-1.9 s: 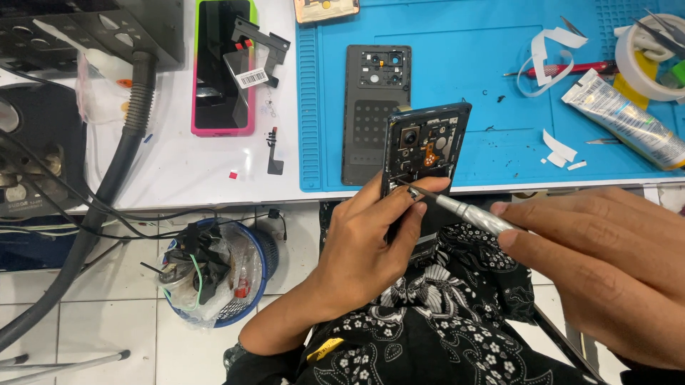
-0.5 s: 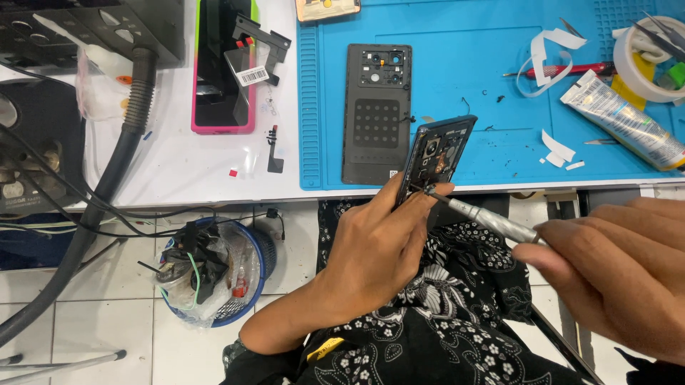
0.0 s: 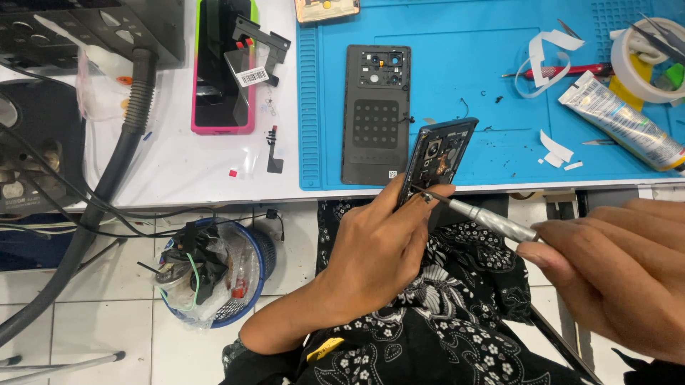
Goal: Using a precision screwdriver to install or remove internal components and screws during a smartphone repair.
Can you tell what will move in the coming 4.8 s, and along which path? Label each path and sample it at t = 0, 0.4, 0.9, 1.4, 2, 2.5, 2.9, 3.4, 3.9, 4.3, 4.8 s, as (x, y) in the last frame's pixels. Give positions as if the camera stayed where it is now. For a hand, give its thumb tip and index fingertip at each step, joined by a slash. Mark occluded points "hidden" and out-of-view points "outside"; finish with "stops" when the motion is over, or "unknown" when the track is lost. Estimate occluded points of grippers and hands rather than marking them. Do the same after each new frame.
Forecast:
opened black smartphone: (430, 178) (427, 177) (432, 180) (435, 183) (418, 184) (422, 181) (413, 174) (406, 170) (410, 176) stops
silver precision screwdriver: (495, 222) (497, 225) (498, 227) (500, 228) (520, 215) (530, 224) (518, 229) (517, 238) (517, 246) (515, 238) (538, 197)
left hand: (414, 213)/(451, 185) (415, 212)/(449, 182) (418, 214)/(453, 186) (423, 217)/(457, 190) (431, 209)/(441, 182) (443, 219)/(441, 210) (423, 209)/(429, 206) (407, 203)/(415, 203) (414, 209)/(417, 214) (418, 208)/(421, 210) (413, 200)/(427, 174)
right hand: (515, 260)/(534, 236) (499, 272)/(526, 219) (486, 281)/(514, 206) (503, 265)/(517, 225) (544, 241)/(538, 216) (542, 243)/(530, 212) (535, 255)/(527, 226) (551, 264)/(545, 244) (551, 259)/(538, 248) (532, 264)/(531, 234) (589, 232)/(562, 215)

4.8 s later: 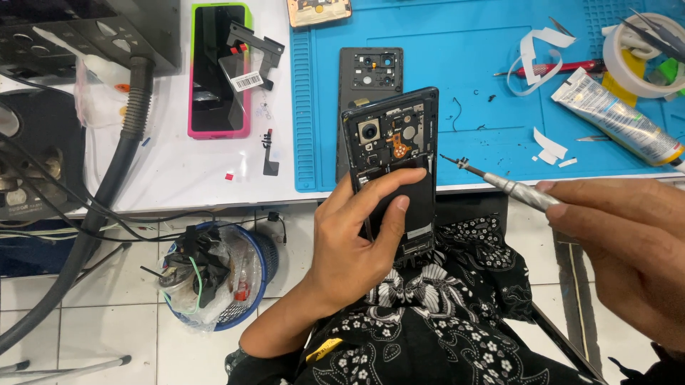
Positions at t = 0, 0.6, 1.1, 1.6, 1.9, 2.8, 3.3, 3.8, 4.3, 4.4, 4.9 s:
opened black smartphone: (396, 179) (400, 179) (405, 177) (405, 177) (405, 178) (408, 179) (403, 177) (404, 177) (421, 192) (422, 194) (407, 189)
silver precision screwdriver: (528, 195) (529, 202) (532, 202) (529, 200) (531, 202) (525, 202) (521, 200) (521, 197) (537, 212) (538, 214) (524, 222)
left hand: (403, 200)/(417, 174) (404, 200)/(426, 179) (401, 199)/(428, 178) (403, 200)/(429, 179) (406, 202)/(431, 181) (408, 200)/(431, 179) (404, 199)/(428, 177) (406, 198)/(427, 175) (439, 229)/(443, 205) (438, 226)/(443, 211) (420, 214)/(426, 207)
right hand: (578, 228)/(551, 212) (548, 233)/(545, 201) (535, 252)/(566, 190) (532, 251)/(556, 186) (536, 234)/(540, 213) (517, 239)/(538, 188) (500, 245)/(527, 177) (517, 221)/(527, 184) (551, 226)/(539, 199) (544, 222)/(532, 199) (533, 239)/(533, 207)

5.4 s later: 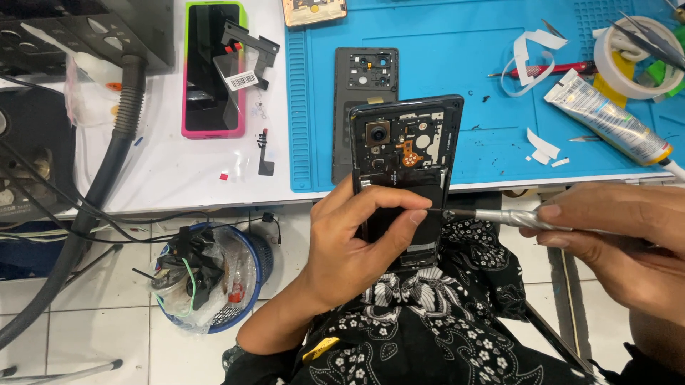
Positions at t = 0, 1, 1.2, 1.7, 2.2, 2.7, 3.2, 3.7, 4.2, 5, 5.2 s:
opened black smartphone: (404, 183) (408, 175) (413, 174) (410, 175) (418, 176) (422, 179) (425, 180) (419, 194) (405, 191) (401, 189) (403, 183)
silver precision screwdriver: (523, 219) (492, 220) (489, 221) (493, 216) (497, 215) (499, 221) (498, 225) (533, 222) (525, 226) (520, 231) (536, 221)
left hand: (418, 213)/(422, 204) (411, 198)/(433, 178) (411, 201)/(435, 181) (404, 196)/(434, 176) (409, 200)/(438, 180) (411, 203)/(444, 182) (415, 206)/(445, 182) (430, 225)/(436, 201) (414, 213)/(415, 214) (415, 217)/(416, 207) (416, 209)/(423, 181)
right hand: (549, 244)/(539, 204) (554, 264)/(503, 237) (553, 252)/(498, 233) (505, 270)/(532, 227) (526, 249)/(539, 226) (503, 256)/(516, 208) (498, 259)/(502, 216) (557, 238)/(542, 209) (551, 248)/(537, 215) (547, 244)/(526, 217) (585, 235)/(561, 224)

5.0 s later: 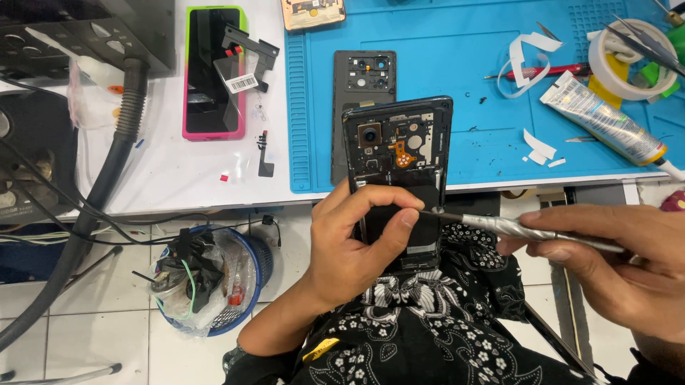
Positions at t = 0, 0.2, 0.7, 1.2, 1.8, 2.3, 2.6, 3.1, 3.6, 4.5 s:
opened black smartphone: (400, 188) (402, 182) (406, 180) (410, 182) (412, 183) (415, 191) (423, 192) (424, 190) (414, 186) (420, 188)
silver precision screwdriver: (518, 229) (533, 218) (530, 181) (541, 189) (542, 193) (548, 189) (542, 209) (528, 222) (531, 217) (558, 163)
left hand: (414, 215)/(415, 205) (415, 207)/(422, 179) (412, 201)/(430, 180) (404, 202)/(432, 183) (410, 207)/(436, 186) (419, 208)/(436, 186) (446, 228)/(441, 197) (431, 212)/(435, 209) (429, 209)/(424, 204) (426, 207)/(441, 183)
right hand: (545, 241)/(524, 215) (581, 231)/(558, 221) (575, 208)/(542, 199) (571, 217)/(583, 201) (532, 237)/(554, 181) (562, 214)/(564, 182) (560, 224)/(545, 202) (544, 234)/(533, 214) (555, 236)/(541, 212) (594, 190)/(578, 180)

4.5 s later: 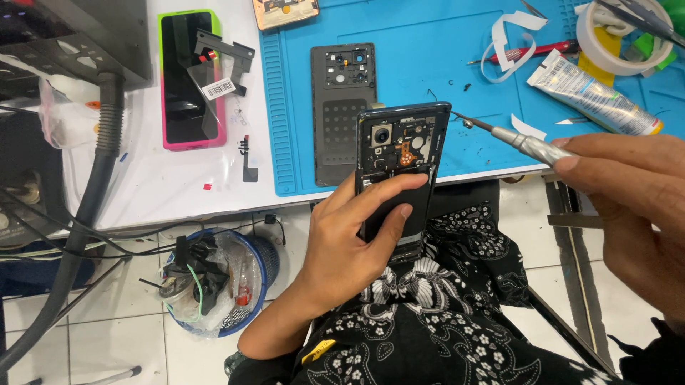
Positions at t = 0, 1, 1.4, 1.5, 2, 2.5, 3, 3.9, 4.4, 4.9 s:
opened black smartphone: (398, 186) (400, 184) (406, 187) (406, 187) (391, 188) (409, 199) (389, 192) (392, 186) (393, 181) (396, 182)
silver precision screwdriver: (541, 151) (551, 163) (549, 169) (549, 171) (547, 167) (521, 212) (518, 212) (533, 176) (537, 183) (539, 179)
left hand: (405, 205)/(419, 179) (397, 204)/(422, 182) (406, 209)/(428, 186) (406, 209)/(428, 185) (405, 207)/(413, 181) (420, 224)/(423, 213) (403, 213)/(403, 211) (397, 205)/(416, 183) stops
right hand: (579, 177)/(562, 168) (547, 210)/(583, 145) (554, 198)/(563, 163) (540, 204)/(555, 164) (551, 191)/(556, 157) (516, 220)/(506, 192) (530, 227)/(525, 192) (578, 201)/(557, 193) (526, 230)/(564, 210) (566, 204)/(566, 195)

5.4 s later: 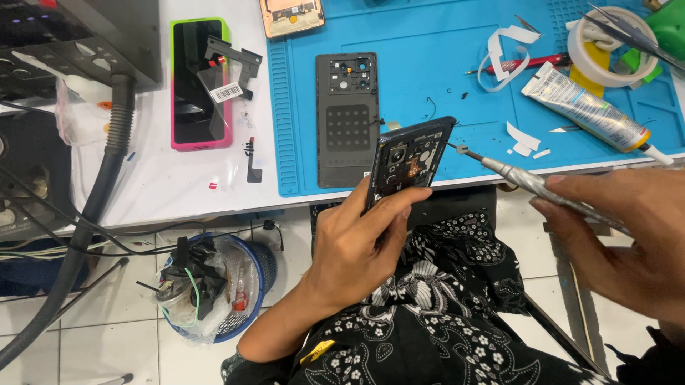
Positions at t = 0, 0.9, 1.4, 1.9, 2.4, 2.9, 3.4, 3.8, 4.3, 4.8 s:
opened black smartphone: (402, 186) (398, 186) (385, 179) (396, 183) (412, 181) (419, 186) (424, 192) (415, 193) (293, 183) (278, 181)
silver precision screwdriver: (537, 187) (502, 221) (506, 228) (522, 199) (494, 190) (519, 192) (519, 194) (501, 200) (438, 94) (414, 77)
left hand: (399, 205)/(423, 189) (405, 212)/(412, 211) (400, 208)/(403, 205) (400, 207)/(417, 179) (407, 210)/(433, 185) (408, 216)/(437, 191) (414, 221)/(442, 197) (405, 223)/(430, 196) (306, 196)/(309, 172) (292, 195)/(291, 173)
right hand: (531, 228)/(553, 169) (517, 240)/(496, 212) (525, 260)/(513, 208) (577, 225)/(551, 222) (545, 231)/(510, 207) (519, 247)/(538, 194) (527, 233)/(546, 199) (494, 235)/(511, 176) (446, 101)/(439, 86) (418, 74)/(415, 70)

